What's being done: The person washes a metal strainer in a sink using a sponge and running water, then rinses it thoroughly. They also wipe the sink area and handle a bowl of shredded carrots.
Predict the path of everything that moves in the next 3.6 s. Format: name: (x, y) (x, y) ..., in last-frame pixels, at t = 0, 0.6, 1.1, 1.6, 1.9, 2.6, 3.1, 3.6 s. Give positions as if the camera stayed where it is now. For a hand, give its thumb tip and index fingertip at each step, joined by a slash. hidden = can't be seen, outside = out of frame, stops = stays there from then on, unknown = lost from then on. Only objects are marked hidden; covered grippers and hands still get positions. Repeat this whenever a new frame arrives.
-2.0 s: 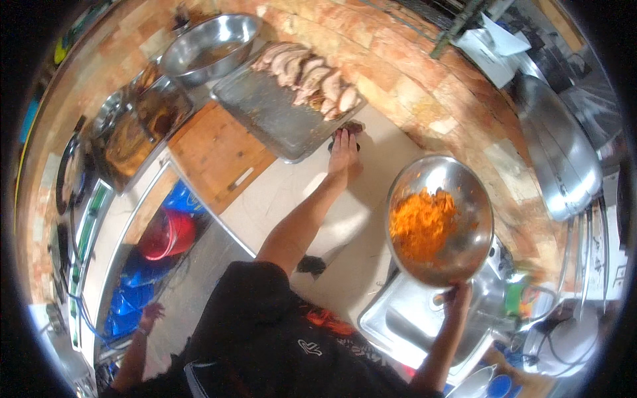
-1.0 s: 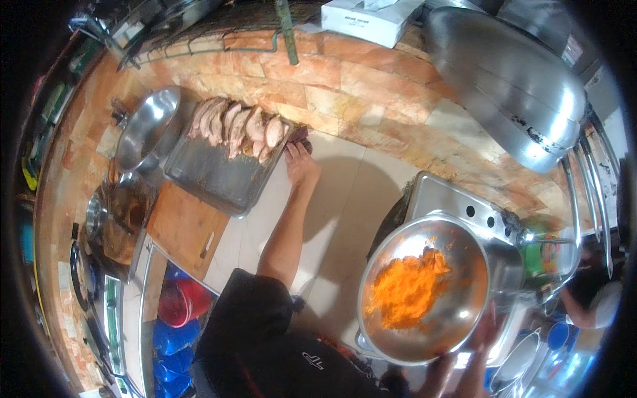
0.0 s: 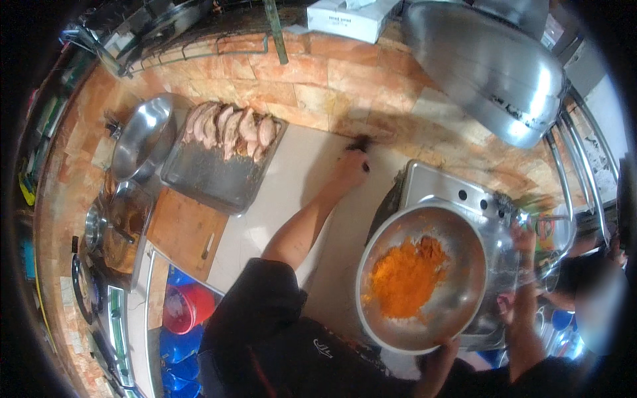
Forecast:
steel bowl of shredded carrots: (422, 278) (439, 296) (440, 305) (436, 302) (437, 296) (439, 304) (438, 282) (432, 287)
worn green-brown scouring sponge: (359, 151) (364, 204) (391, 197) (347, 156) (351, 284) (380, 253) (308, 186) (358, 268)
left hand: (358, 166)/(362, 161) (359, 209)/(364, 192) (385, 200)/(386, 192) (353, 171)/(357, 157) (341, 281)/(357, 276) (366, 261)/(380, 254) (302, 201)/(304, 189) (352, 266)/(362, 257)
right hand: (443, 335)/(449, 322) (446, 357)/(454, 340) (433, 366)/(440, 357) (442, 362)/(448, 348) (447, 354)/(453, 338) (463, 352)/(463, 344) (455, 332)/(461, 316) (449, 343)/(453, 326)

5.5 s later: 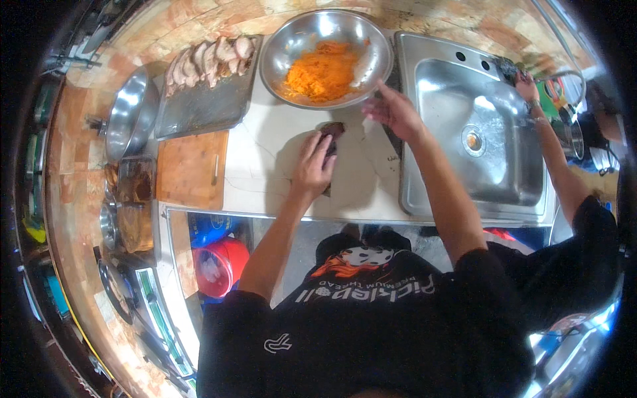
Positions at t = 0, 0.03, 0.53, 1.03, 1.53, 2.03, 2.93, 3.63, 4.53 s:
worn green-brown scouring sponge: (329, 136) (338, 137) (396, 221) (383, 170) (335, 224) (200, 341) (176, 265) (180, 266) (174, 216)
left hand: (331, 157)/(328, 136) (337, 157)/(336, 137) (393, 220)/(388, 215) (375, 183)/(380, 173) (316, 221)/(323, 214) (197, 344)/(196, 342) (177, 273)/(174, 270) (176, 266)/(173, 263) (175, 223)/(171, 216)
right hand: (384, 83)/(374, 90) (389, 97)/(379, 102) (393, 211)/(373, 212) (396, 217)/(373, 218) (359, 219)/(343, 222) (243, 254)/(238, 266) (190, 256)/(189, 270) (194, 241)/(192, 255) (202, 210)/(194, 211)

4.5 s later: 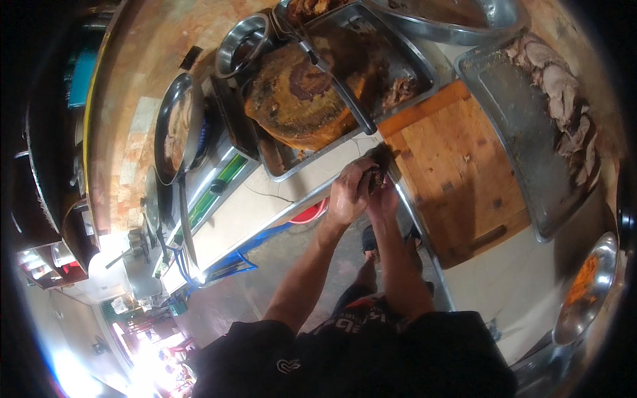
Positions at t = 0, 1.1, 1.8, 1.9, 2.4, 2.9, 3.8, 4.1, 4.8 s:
worn green-brown scouring sponge: (375, 166) (405, 203) (422, 347) (426, 351) (490, 303) (531, 333) (482, 392) (498, 386) (520, 379)
left hand: (366, 173)/(372, 163) (396, 220)/(405, 212) (433, 341)/(439, 339) (436, 344)/(441, 343) (486, 312)/(490, 303) (528, 336)/(536, 328) (496, 389)/(491, 392) (513, 380)/(507, 388) (531, 373)/(528, 377)
right hand: (387, 173)/(380, 162) (418, 224)/(410, 212) (440, 335)/(439, 331) (439, 345)/(436, 341) (454, 363)/(455, 357) (469, 373)/(470, 368) (476, 385)/(481, 381) outside/(495, 393) outside

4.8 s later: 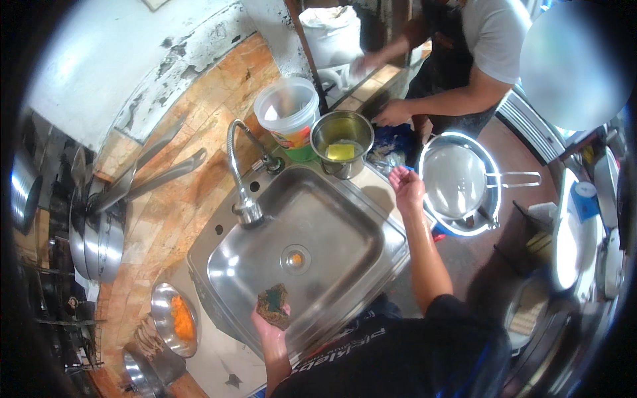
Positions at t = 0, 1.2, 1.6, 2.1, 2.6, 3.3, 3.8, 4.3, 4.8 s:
worn green-brown scouring sponge: (274, 305) (293, 245) (306, 242) (300, 229) (304, 249) (304, 236) (313, 253) (302, 261) (314, 272)
left hand: (258, 300)/(267, 294) (273, 239)/(283, 229) (290, 235)/(297, 230) (284, 223)/(290, 217) (300, 239)/(299, 239) (301, 236)/(293, 237) (304, 249)/(303, 253) (299, 258)/(297, 260) (312, 273)/(305, 265)
right hand: (412, 169)/(398, 167) (406, 116)/(406, 113) (269, 179)/(268, 174) (265, 176)/(261, 169) (306, 238)/(297, 244) (304, 228)/(300, 236) (303, 239)/(299, 246) (309, 255)/(300, 258) (307, 259)/(298, 268)

